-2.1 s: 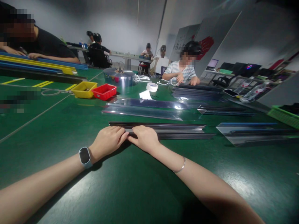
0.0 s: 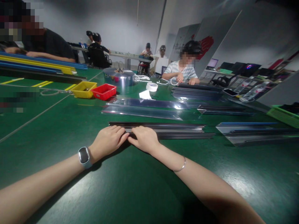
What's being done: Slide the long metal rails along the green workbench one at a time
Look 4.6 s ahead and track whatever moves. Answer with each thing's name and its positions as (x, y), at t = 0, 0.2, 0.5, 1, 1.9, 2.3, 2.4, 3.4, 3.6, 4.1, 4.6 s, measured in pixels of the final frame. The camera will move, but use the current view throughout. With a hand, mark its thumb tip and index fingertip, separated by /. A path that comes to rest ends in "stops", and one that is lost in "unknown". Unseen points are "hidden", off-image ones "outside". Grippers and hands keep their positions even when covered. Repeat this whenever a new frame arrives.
right hand: (129, 137)/(134, 135) (129, 137)/(134, 134) (129, 137)/(133, 133) (129, 138)/(134, 134) (130, 138)/(138, 135) (129, 139)/(138, 134) (129, 138)/(137, 135) (129, 138)/(139, 134) (129, 137)/(142, 134) stops

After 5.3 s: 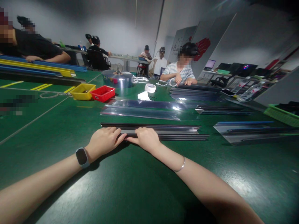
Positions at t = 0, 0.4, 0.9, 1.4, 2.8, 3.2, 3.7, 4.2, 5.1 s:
left hand: (124, 136)/(118, 136) (124, 137)/(118, 136) (128, 135)/(123, 136) (128, 136)/(123, 136) (128, 139)/(123, 137) (128, 139)/(125, 137) (129, 141)/(127, 136) stops
right hand: (127, 139)/(138, 135) (127, 140)/(137, 136) (128, 138)/(137, 135) (129, 138)/(136, 135) (129, 140)/(133, 135) (128, 140)/(133, 136) (129, 142)/(130, 134) (129, 142)/(131, 136) (129, 141)/(129, 134)

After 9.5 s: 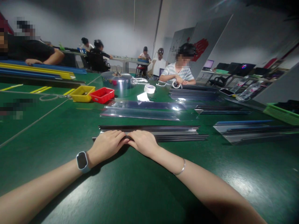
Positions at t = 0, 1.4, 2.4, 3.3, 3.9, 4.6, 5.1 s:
long black-edged metal rail: (149, 134) (145, 133) (144, 133) (143, 134) stops
right hand: (127, 143)/(129, 137) (129, 141)/(138, 136) (130, 140)/(137, 136) (129, 141)/(135, 137) stops

